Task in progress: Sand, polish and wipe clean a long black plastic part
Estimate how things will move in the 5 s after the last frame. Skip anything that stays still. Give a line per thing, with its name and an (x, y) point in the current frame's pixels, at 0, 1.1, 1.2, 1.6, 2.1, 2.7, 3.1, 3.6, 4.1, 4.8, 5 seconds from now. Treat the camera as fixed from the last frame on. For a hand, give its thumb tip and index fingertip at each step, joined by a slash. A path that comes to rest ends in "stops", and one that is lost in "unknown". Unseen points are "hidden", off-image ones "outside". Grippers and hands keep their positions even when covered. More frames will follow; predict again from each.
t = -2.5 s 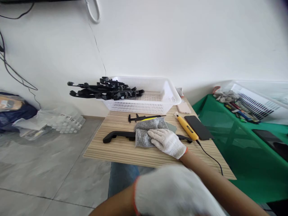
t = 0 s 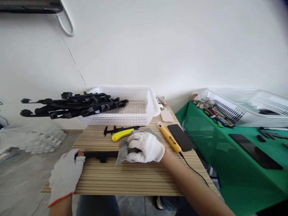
long black plastic part: (113, 155) (124, 158) (123, 157) (124, 157) (125, 157) (126, 156) (103, 157) (103, 159) (122, 160) (108, 160) (121, 161)
grey cloth: (128, 149) hidden hidden hidden hidden (167, 154) (123, 152) (121, 150) (152, 151) (127, 152) (152, 154)
left hand: (80, 149)/(79, 152) (79, 150)/(81, 152) (79, 150)/(81, 152) (79, 151)/(81, 153) (78, 151)/(82, 153) (80, 152)/(83, 152) (80, 156)/(84, 152) stops

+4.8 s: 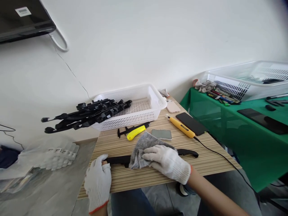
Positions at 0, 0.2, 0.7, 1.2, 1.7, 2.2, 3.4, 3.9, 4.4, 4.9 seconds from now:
long black plastic part: (127, 160) (139, 158) (140, 154) (122, 160) (136, 157) (140, 155) (139, 153) (157, 140) (139, 150) (124, 159)
grey cloth: (145, 148) (169, 144) (184, 136) (142, 149) (162, 145) (180, 146) (164, 143) (138, 154) (164, 145) (142, 144)
right hand: (149, 162)/(141, 158) (177, 156)/(168, 151) (187, 146)/(177, 142) (134, 165)/(130, 152) (165, 158)/(159, 156) (175, 161)/(172, 154) (161, 165)/(155, 152) (121, 184)/(117, 165) (165, 154)/(161, 153) (132, 177)/(127, 157)

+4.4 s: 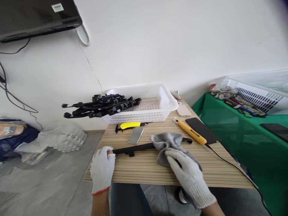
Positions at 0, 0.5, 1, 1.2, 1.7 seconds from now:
long black plastic part: (143, 147) (127, 153) (144, 151) (147, 151) (142, 153)
grey cloth: (170, 146) (148, 141) (169, 141) (194, 142) (171, 144)
right hand: (170, 155)/(165, 153) (134, 170)/(132, 151) (156, 163)/(156, 145) (179, 156)/(184, 140) (154, 156)/(152, 143)

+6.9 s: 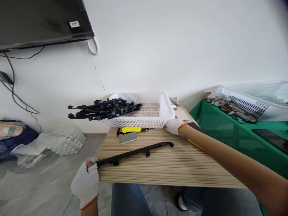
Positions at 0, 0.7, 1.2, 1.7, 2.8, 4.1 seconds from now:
long black plastic part: (130, 153) (133, 153) (127, 154) (120, 154) (144, 158) (163, 156)
grey cloth: (167, 128) (163, 138) (163, 144) (193, 189) (164, 132) (136, 163)
right hand: (165, 127)/(164, 125) (164, 140)/(162, 137) (166, 146)/(162, 143) (174, 205)/(175, 202) (154, 125)/(153, 125) (142, 171)/(138, 160)

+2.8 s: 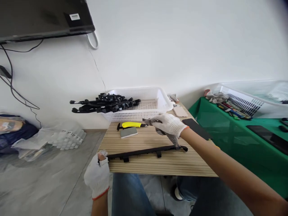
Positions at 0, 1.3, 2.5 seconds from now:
long black plastic part: (142, 152) (161, 150) (153, 150)
grey cloth: (162, 127) (135, 156) (130, 150)
left hand: (99, 155)/(101, 154) (103, 161)/(106, 155) (106, 151)/(105, 151)
right hand: (153, 121)/(151, 121) (140, 162)/(137, 153) (132, 160)/(131, 149)

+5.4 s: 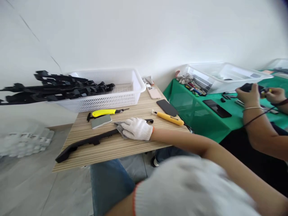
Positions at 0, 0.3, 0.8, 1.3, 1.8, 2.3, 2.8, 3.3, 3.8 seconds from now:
long black plastic part: (104, 136) (112, 134) (112, 129) (112, 129) (111, 130) (113, 130) (114, 132) (114, 131) (115, 128)
grey cloth: (122, 128) (122, 129) (130, 123) (138, 122) (138, 124) (135, 119) (132, 113) (136, 119) (137, 105)
left hand: (204, 198)/(219, 192) (101, 138)/(100, 133) (98, 136)/(100, 132) (95, 140)/(97, 131) (103, 134)/(96, 133) (105, 134)/(96, 135) (104, 133)/(97, 136) (104, 133)/(97, 137) (106, 126)/(95, 133)
right hand: (122, 132)/(123, 127) (124, 133)/(120, 128) (127, 120)/(125, 120) (137, 120)/(135, 118) (133, 124)/(136, 120) unknown

